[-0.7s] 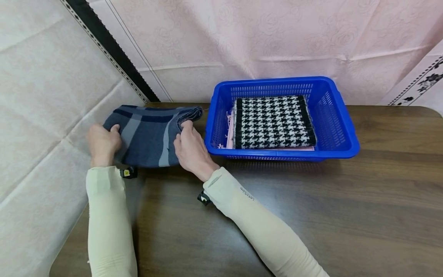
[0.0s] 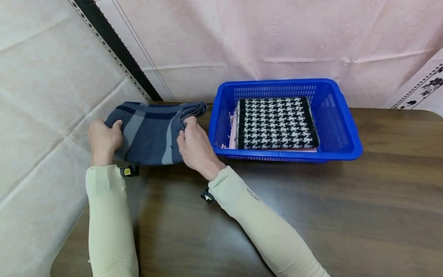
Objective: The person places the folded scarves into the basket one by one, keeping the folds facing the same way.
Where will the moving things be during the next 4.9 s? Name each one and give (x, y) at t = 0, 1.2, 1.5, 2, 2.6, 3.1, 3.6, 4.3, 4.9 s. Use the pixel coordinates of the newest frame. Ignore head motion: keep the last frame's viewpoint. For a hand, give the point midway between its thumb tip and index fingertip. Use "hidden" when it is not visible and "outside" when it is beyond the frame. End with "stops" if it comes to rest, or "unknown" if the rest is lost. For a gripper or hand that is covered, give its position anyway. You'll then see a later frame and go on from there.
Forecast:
folded navy scarf with gray stripes: (153, 134) (155, 131) (158, 132) (160, 131) (164, 130) (170, 130) (174, 129) (179, 128) (187, 125)
left hand: (111, 121) (111, 118) (111, 117) (115, 116) (118, 115) (123, 114) (128, 114) (131, 112) (140, 109)
right hand: (179, 125) (183, 120) (186, 121) (191, 119) (195, 119) (203, 118) (207, 117) (213, 116) (223, 112)

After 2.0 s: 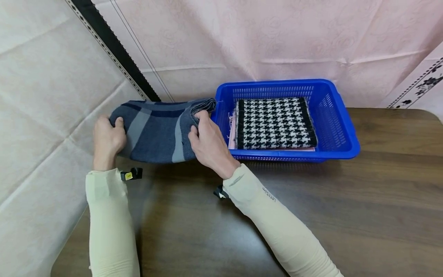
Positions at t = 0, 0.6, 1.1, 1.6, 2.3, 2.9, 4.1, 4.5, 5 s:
folded navy scarf with gray stripes: (160, 132) (164, 131) (170, 131) (174, 130) (178, 128) (187, 125) (200, 120) (207, 117) (216, 116)
left hand: (114, 118) (118, 117) (123, 115) (128, 115) (131, 113) (140, 110) (153, 103) (160, 101) (169, 101)
right hand: (191, 120) (195, 120) (202, 119) (206, 118) (212, 116) (222, 113) (241, 109) (251, 107) (262, 105)

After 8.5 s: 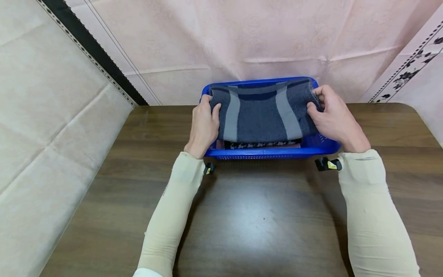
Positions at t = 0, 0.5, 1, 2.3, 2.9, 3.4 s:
left hand: (215, 101) (214, 101) (213, 105) (223, 113) (232, 117) unknown
right hand: (307, 98) (307, 100) (309, 104) (299, 111) (285, 115) (284, 116)

